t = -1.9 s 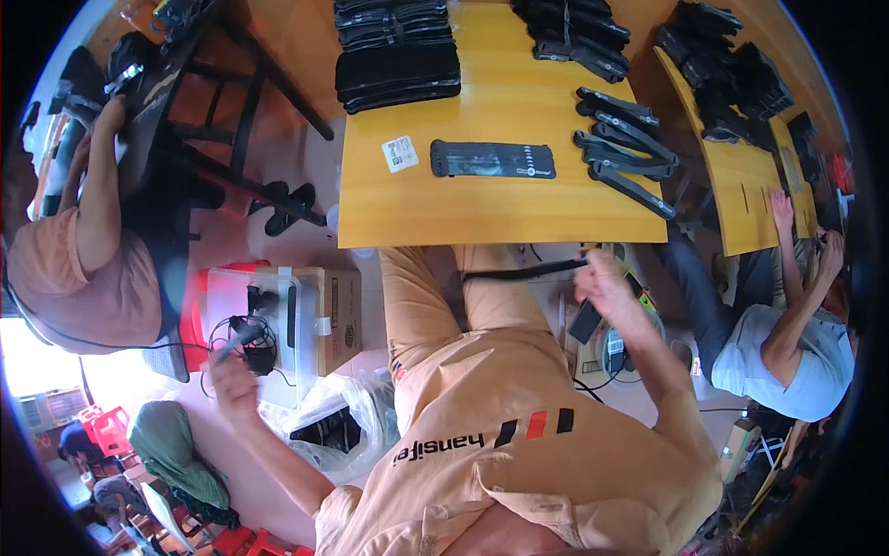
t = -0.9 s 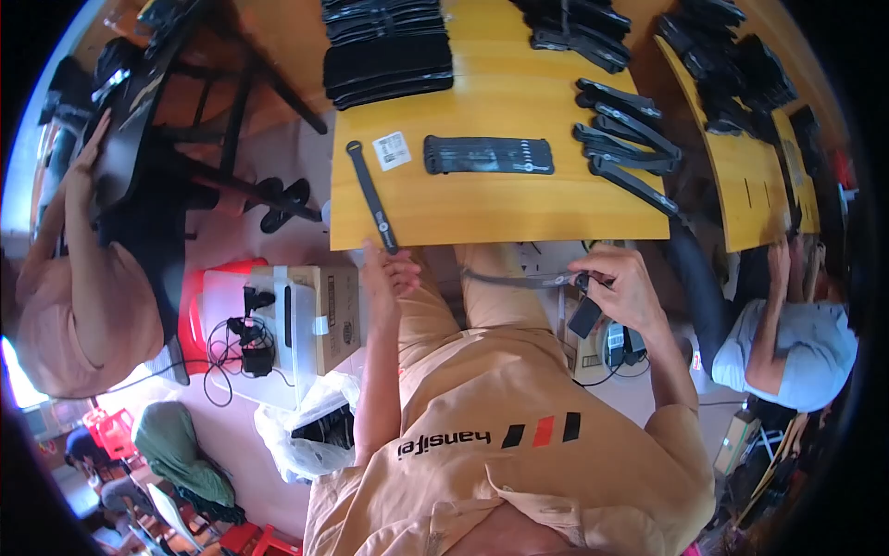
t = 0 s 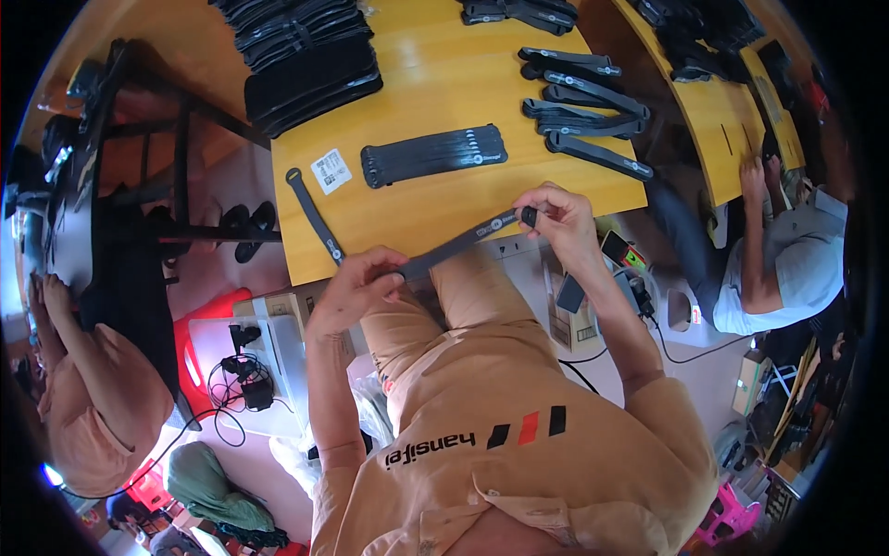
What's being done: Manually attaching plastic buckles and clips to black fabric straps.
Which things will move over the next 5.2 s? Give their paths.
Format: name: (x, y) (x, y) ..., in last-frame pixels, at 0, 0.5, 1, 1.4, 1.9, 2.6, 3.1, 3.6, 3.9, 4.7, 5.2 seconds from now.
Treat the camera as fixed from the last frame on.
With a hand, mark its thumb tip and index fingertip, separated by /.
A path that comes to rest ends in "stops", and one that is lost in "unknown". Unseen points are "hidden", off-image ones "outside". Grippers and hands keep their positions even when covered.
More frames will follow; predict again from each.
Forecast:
dark gray strap with white logo: (458, 243) (438, 181) (441, 178) stops
left hand: (406, 282)/(411, 269) (379, 194)/(377, 198) (381, 188)/(380, 188) (373, 189)/(371, 189) (374, 185)/(373, 188) stops
right hand: (525, 211)/(517, 202) (510, 169)/(505, 163) (518, 167)/(513, 159) (518, 176)/(507, 163) (516, 170)/(515, 155) (512, 164)/(515, 154) stops

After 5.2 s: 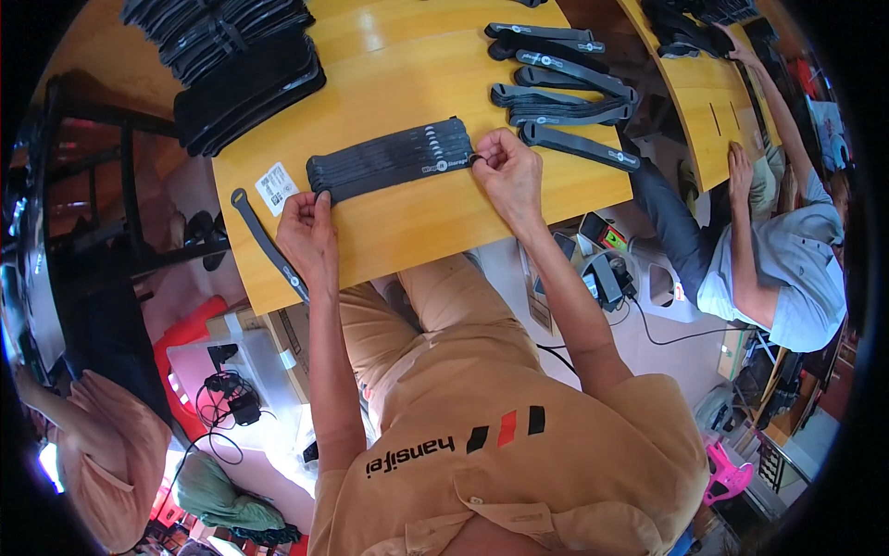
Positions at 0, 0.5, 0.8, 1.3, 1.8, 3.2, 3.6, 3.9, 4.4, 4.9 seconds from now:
dark gray strap with white logo: (265, 242) (265, 242) (265, 242) (265, 242) (265, 242) (311, 242) stops
left hand: (325, 193)/(320, 201) (323, 191)/(313, 195) (320, 188)/(304, 188) (447, 175)/(409, 128) (420, 180)/(366, 140) (336, 301)/(341, 288) (347, 303)/(348, 290) (347, 301)/(352, 288) stops
right hand: (479, 158)/(482, 151) (476, 155)/(478, 148) (479, 150)/(479, 143) (460, 155)/(441, 116) (450, 162)/(432, 118) (368, 295)/(342, 286) (381, 290)/(353, 286) stops

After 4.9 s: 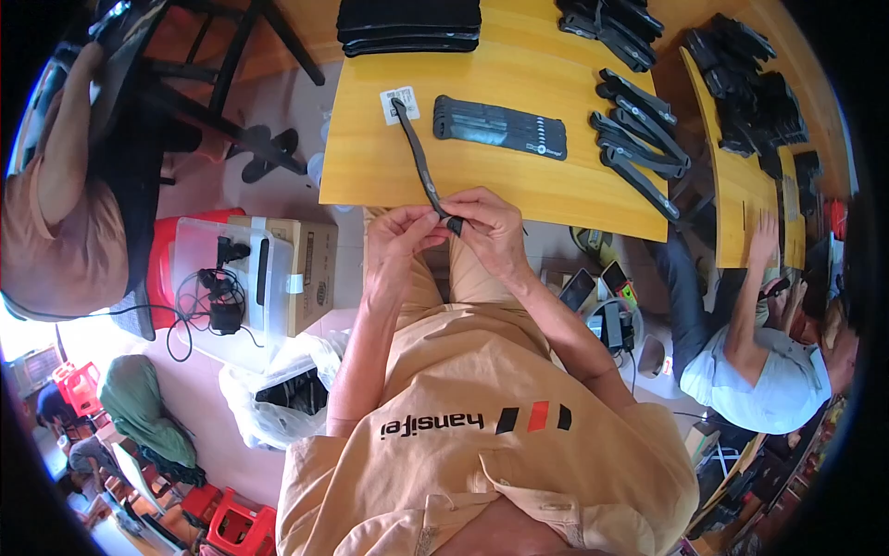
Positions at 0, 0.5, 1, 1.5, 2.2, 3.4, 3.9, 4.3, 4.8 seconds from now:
dark gray strap with white logo: (420, 158) (417, 156) (402, 164) (394, 172) (388, 173) (396, 154) (392, 151) (393, 154) (384, 146)
left hand: (429, 214)/(436, 209) (426, 213)/(433, 213) (436, 220)/(441, 220) (440, 219)/(441, 224) (435, 218)/(431, 227) (426, 216)/(423, 228) (422, 216)/(421, 231) (421, 219)/(417, 235) (412, 213)/(412, 235)
right hand: (452, 221)/(444, 204) (453, 223)/(441, 208) (465, 231)/(448, 215) (452, 231)/(448, 214) (450, 231)/(444, 218) (440, 226)/(435, 222) (434, 230)/(425, 221) (432, 235)/(426, 227) (431, 233)/(422, 220)

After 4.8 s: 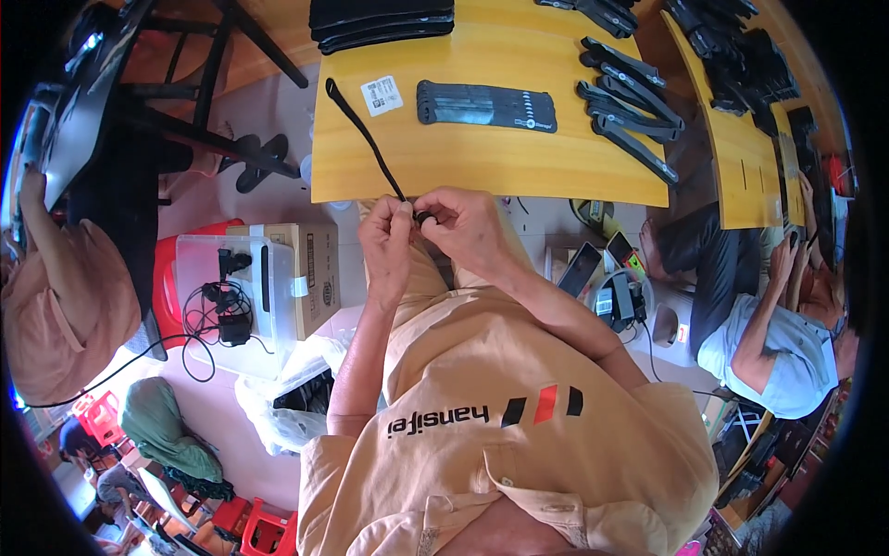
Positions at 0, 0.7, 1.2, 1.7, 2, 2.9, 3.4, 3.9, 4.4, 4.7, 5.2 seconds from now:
dark gray strap with white logo: (369, 139) (398, 159) (396, 162) (386, 172) (383, 178) (386, 187) (382, 206) (371, 210) (354, 199) (360, 197) (350, 191)
left hand: (405, 203)/(407, 225) (402, 210)/(402, 231) (399, 235)/(403, 237) (394, 256)/(402, 255) (396, 261)/(405, 257) (401, 280)/(403, 284) (395, 268)/(407, 280) (401, 262)/(411, 280) (384, 253)/(397, 265) (387, 249)/(397, 265) (392, 239)/(399, 259)
right hand: (427, 220)/(417, 208) (426, 226)/(422, 233) (409, 242)/(417, 240) (408, 262)/(415, 256) (408, 269)/(414, 259) (412, 289)/(419, 275) (431, 270)/(421, 257) (432, 266)/(414, 251) (417, 251)/(400, 230) (420, 252)/(400, 237) (419, 238)/(407, 230)

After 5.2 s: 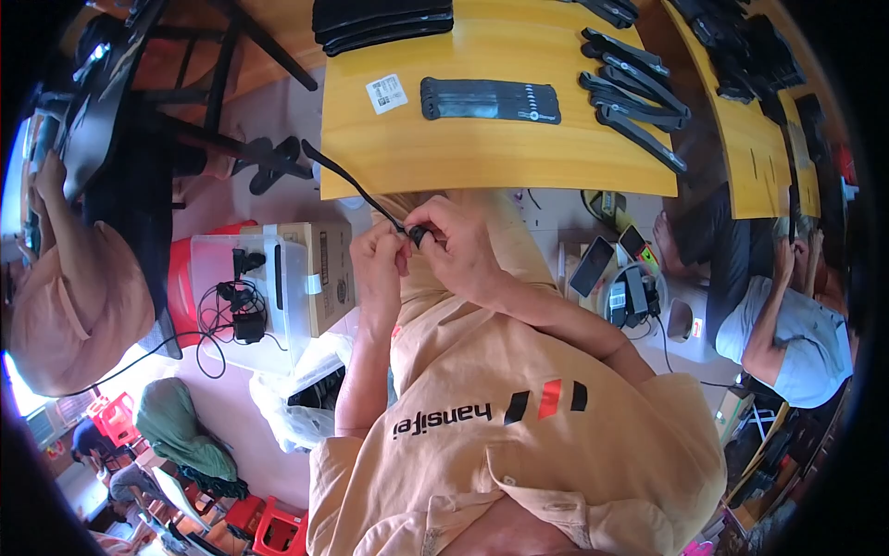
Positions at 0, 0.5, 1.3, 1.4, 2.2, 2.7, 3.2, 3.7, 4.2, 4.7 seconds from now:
dark gray strap with white logo: (357, 186) (350, 185) (401, 216) (398, 211) (426, 209) (404, 225) (377, 250) (215, 314) (232, 306) (254, 283)
dark gray strap with white logo: hidden hidden hidden hidden hidden hidden (453, 224) (464, 263) (333, 120) (364, 125)
left hand: (399, 231)/(406, 252) (396, 220)/(407, 246) (399, 261)/(397, 297) (402, 266)/(399, 302) (419, 244)/(423, 273) (417, 246)/(425, 275) (329, 260)/(329, 296) (195, 327)/(209, 336) (216, 337)/(232, 328) (234, 328)/(250, 321)
right hand: (426, 231)/(414, 223) (423, 231)/(413, 220) (432, 281)/(431, 272) (434, 284)/(431, 278) (442, 249)/(434, 267) (427, 256)/(437, 270) (495, 202)/(499, 232) (497, 256)/(504, 258) (396, 119)/(365, 107) (417, 174)/(396, 155)

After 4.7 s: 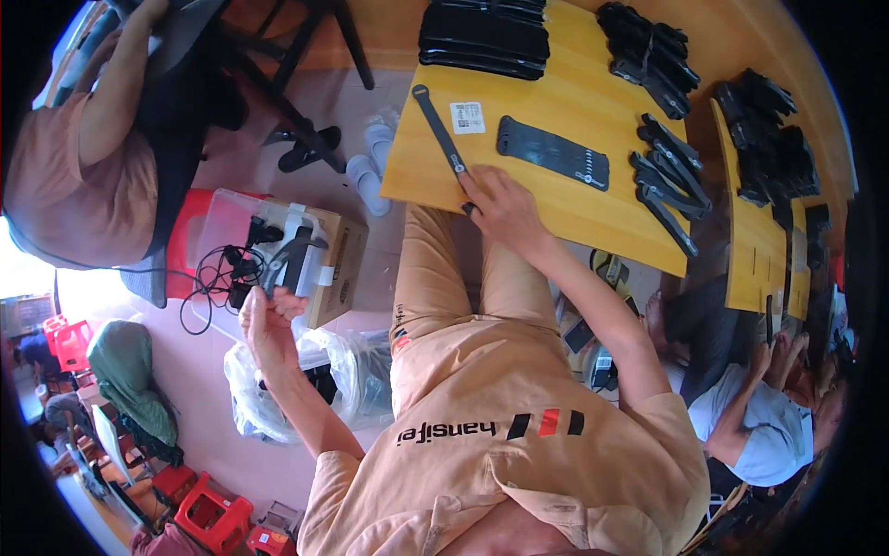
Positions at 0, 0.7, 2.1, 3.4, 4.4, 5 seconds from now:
dark gray strap with white logo: (289, 253) (484, 228) (547, 177) stops
left hand: (253, 292)/(272, 290) (459, 254)/(466, 223) (495, 152)/(489, 150) stops
right hand: (479, 199)/(468, 176) (511, 281)/(502, 293) (602, 208)/(601, 198) (602, 201)/(602, 193) stops

